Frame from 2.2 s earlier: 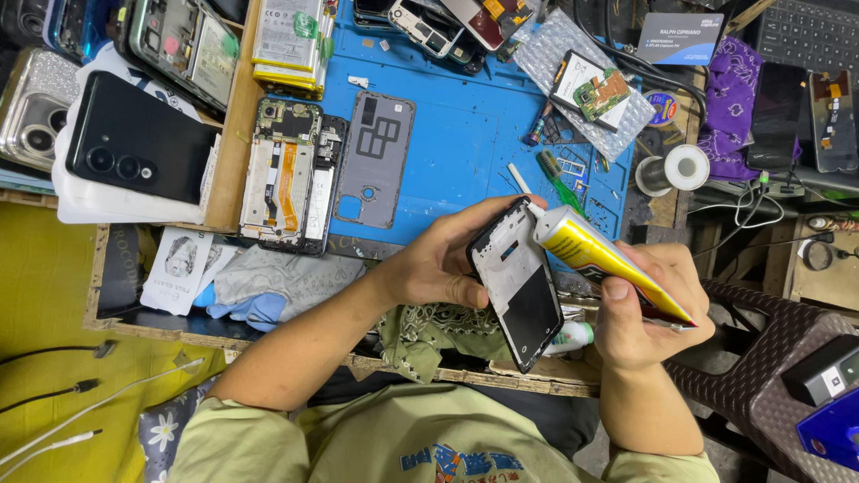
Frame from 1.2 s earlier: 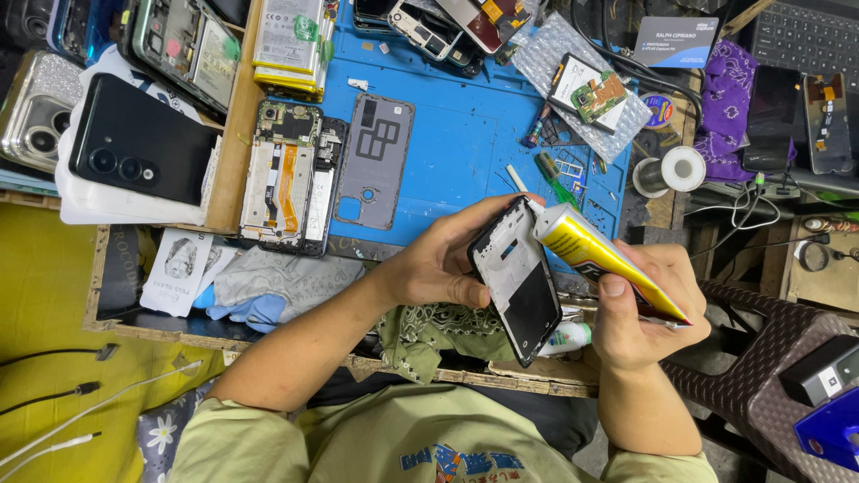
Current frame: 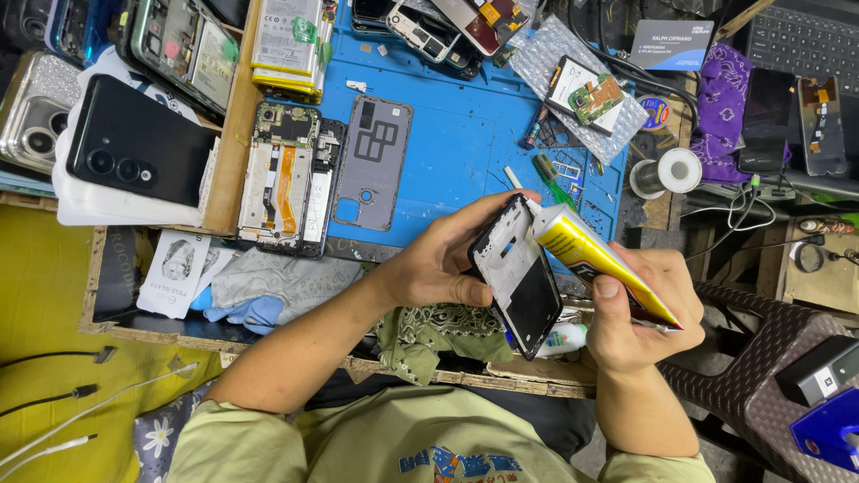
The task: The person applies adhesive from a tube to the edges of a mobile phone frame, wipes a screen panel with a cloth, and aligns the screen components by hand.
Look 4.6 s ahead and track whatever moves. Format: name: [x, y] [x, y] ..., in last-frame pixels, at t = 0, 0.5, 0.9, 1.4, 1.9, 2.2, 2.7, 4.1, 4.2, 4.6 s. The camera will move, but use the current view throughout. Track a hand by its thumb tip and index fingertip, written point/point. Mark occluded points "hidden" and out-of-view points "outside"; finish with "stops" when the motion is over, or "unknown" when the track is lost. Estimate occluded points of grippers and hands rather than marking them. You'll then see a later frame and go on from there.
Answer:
black and silver phone frame: [515, 276] [515, 274] [511, 252] [505, 208] [509, 241] [494, 257] [492, 221] stops
yellow adhesive tube: [600, 263] [598, 262] [608, 241] [582, 212] [596, 224] [586, 234] [587, 252] [519, 301] stops
left hand: [486, 301]/[529, 198] [487, 299]/[526, 192] [487, 294]/[502, 178] [477, 266]/[463, 149] [466, 196]/[518, 197] [475, 213]/[530, 228] [472, 182]/[512, 188] [469, 195]/[512, 192] stops
right hand: [605, 276]/[633, 252] [601, 274]/[622, 245] [618, 257]/[623, 233] [617, 207]/[597, 186] [631, 220]/[611, 189] [623, 227]/[591, 210] [623, 269]/[603, 240] [529, 305]/[545, 282] stops

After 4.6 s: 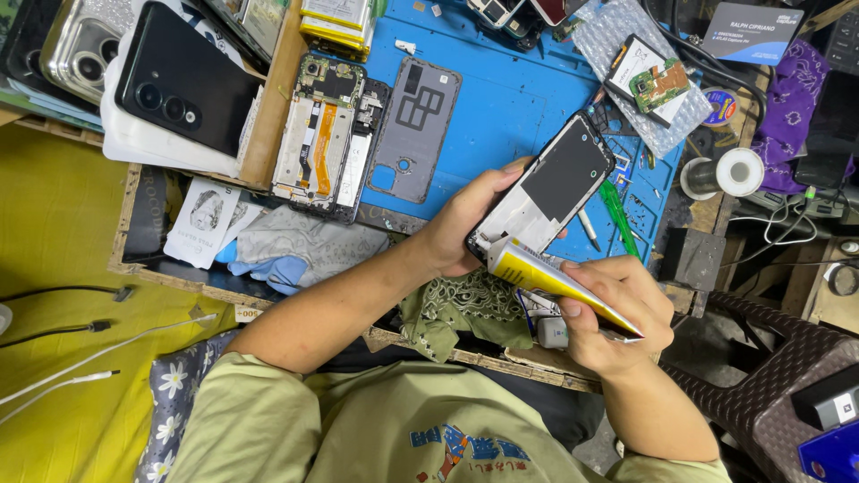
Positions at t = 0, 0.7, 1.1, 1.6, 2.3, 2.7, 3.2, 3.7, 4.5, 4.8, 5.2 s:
yellow adhesive tube: [558, 283] [560, 282] [563, 281] [562, 278] [565, 275] [566, 273] [568, 271] [567, 269] [572, 266] [575, 262] [576, 257]
right hand: [568, 294]/[592, 272] [568, 290]/[596, 270] [572, 291]/[600, 268] [573, 287]/[595, 266] [575, 283]/[597, 260] [574, 282]/[597, 258] [577, 279]/[595, 254] [577, 280]/[595, 255] [582, 273]/[597, 250] [585, 269]/[599, 243] [590, 264]/[597, 241]

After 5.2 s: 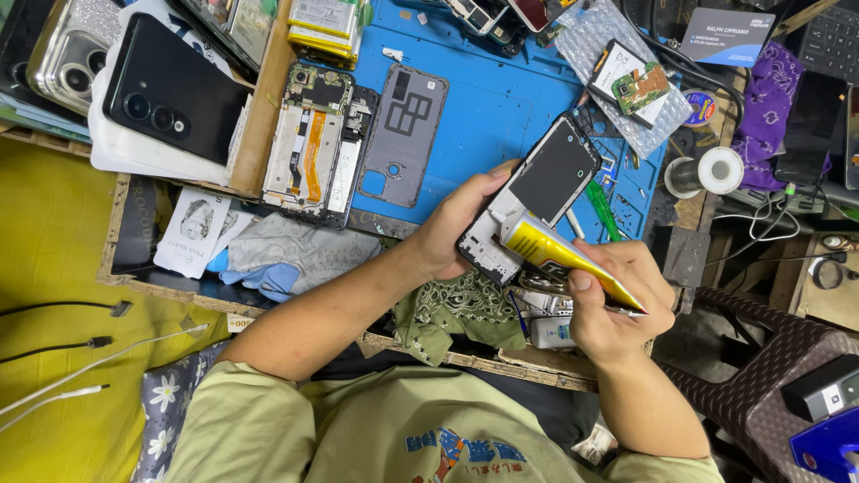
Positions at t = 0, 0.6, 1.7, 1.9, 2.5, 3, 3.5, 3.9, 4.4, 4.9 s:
yellow adhesive tube: [566, 258] [571, 251] [578, 246] [579, 245] [584, 241] [590, 239] [595, 235] [598, 232] [602, 230] [605, 228]
right hand: [579, 265]/[586, 241] [584, 259]/[591, 236] [593, 252]/[601, 234] [594, 251]/[601, 233] [597, 248]/[607, 225] [600, 244]/[611, 222] [608, 243]/[614, 221] [613, 241]/[617, 216] stops

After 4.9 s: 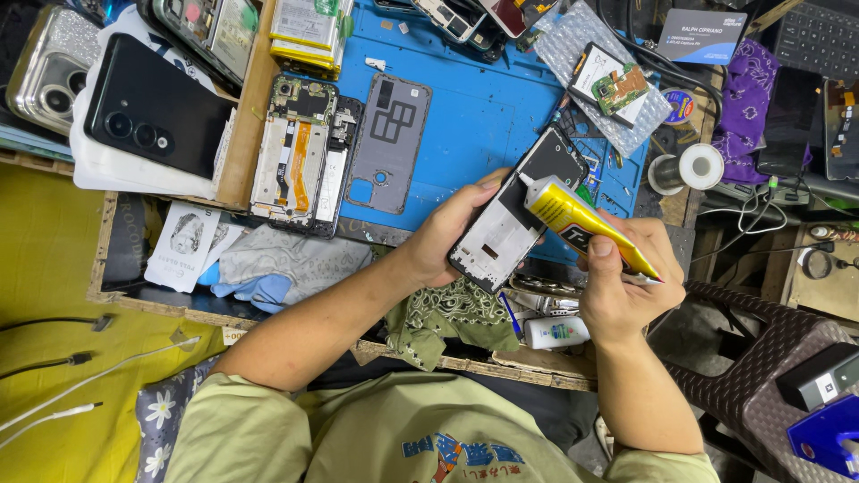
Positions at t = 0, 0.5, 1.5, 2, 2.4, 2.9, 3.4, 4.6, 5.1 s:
yellow adhesive tube: [588, 227] [588, 225] [596, 222] [599, 219] [603, 219] [605, 216] [610, 213] [621, 206] [624, 205]
right hand: [599, 235]/[604, 211] [601, 235]/[605, 211] [610, 233]/[613, 209] [615, 231]/[618, 207] [617, 227]/[620, 203] [621, 228]/[621, 204] [625, 226]/[625, 204] [637, 217]/[635, 196] [641, 217]/[639, 196]

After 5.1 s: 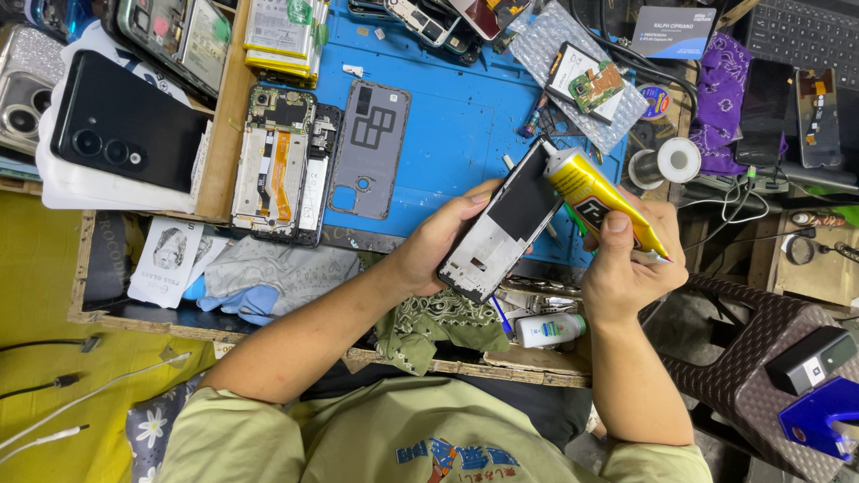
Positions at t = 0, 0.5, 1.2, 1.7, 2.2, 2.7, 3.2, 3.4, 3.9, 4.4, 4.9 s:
black and silver phone frame: [503, 217] [503, 218] [503, 219] [499, 210] [510, 263] stops
yellow adhesive tube: [601, 203] [601, 204] [599, 205] [637, 190] [581, 280] [572, 281] [569, 281] [569, 282] [571, 282] stops
left hand: [483, 199]/[531, 185] [482, 199]/[530, 185] [483, 200]/[529, 186] [483, 223]/[503, 152] [481, 292]/[534, 211] [491, 298]/[536, 214] stops
right hand: [617, 214]/[616, 193] [618, 214]/[617, 191] [612, 214]/[616, 190] [668, 216]/[651, 188] [598, 292]/[608, 258] [585, 293]/[607, 265] [584, 297]/[609, 265] [581, 294]/[602, 264] [585, 297]/[610, 267] [587, 295]/[615, 268] [587, 293]/[607, 260]

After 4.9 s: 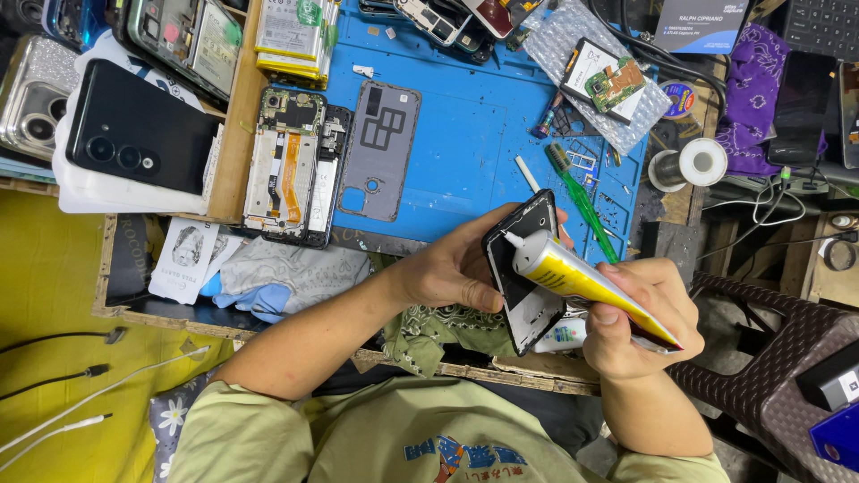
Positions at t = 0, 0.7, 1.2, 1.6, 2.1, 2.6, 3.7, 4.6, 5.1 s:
black and silver phone frame: [526, 272] [525, 272] [526, 272] [525, 272] [508, 234] [459, 176] [554, 249] [525, 271] [528, 289]
yellow adhesive tube: [591, 286] [591, 282] [593, 282] [594, 282] [659, 241] [663, 197] [731, 203] [627, 244] [597, 275]
left hand: [496, 310]/[551, 216] [496, 310]/[554, 211] [495, 310]/[553, 211] [496, 311]/[549, 214] [472, 259]/[531, 174] [415, 175]/[476, 116] [496, 192]/[558, 236] [502, 299]/[532, 159] [501, 326]/[542, 188]
right hand: [603, 303]/[626, 269] [602, 296]/[618, 267] [603, 298]/[617, 265] [606, 296]/[619, 265] [675, 279]/[662, 243] [708, 204]/[669, 180] [762, 204]/[725, 173] [644, 273]/[642, 229] [611, 295]/[614, 259]

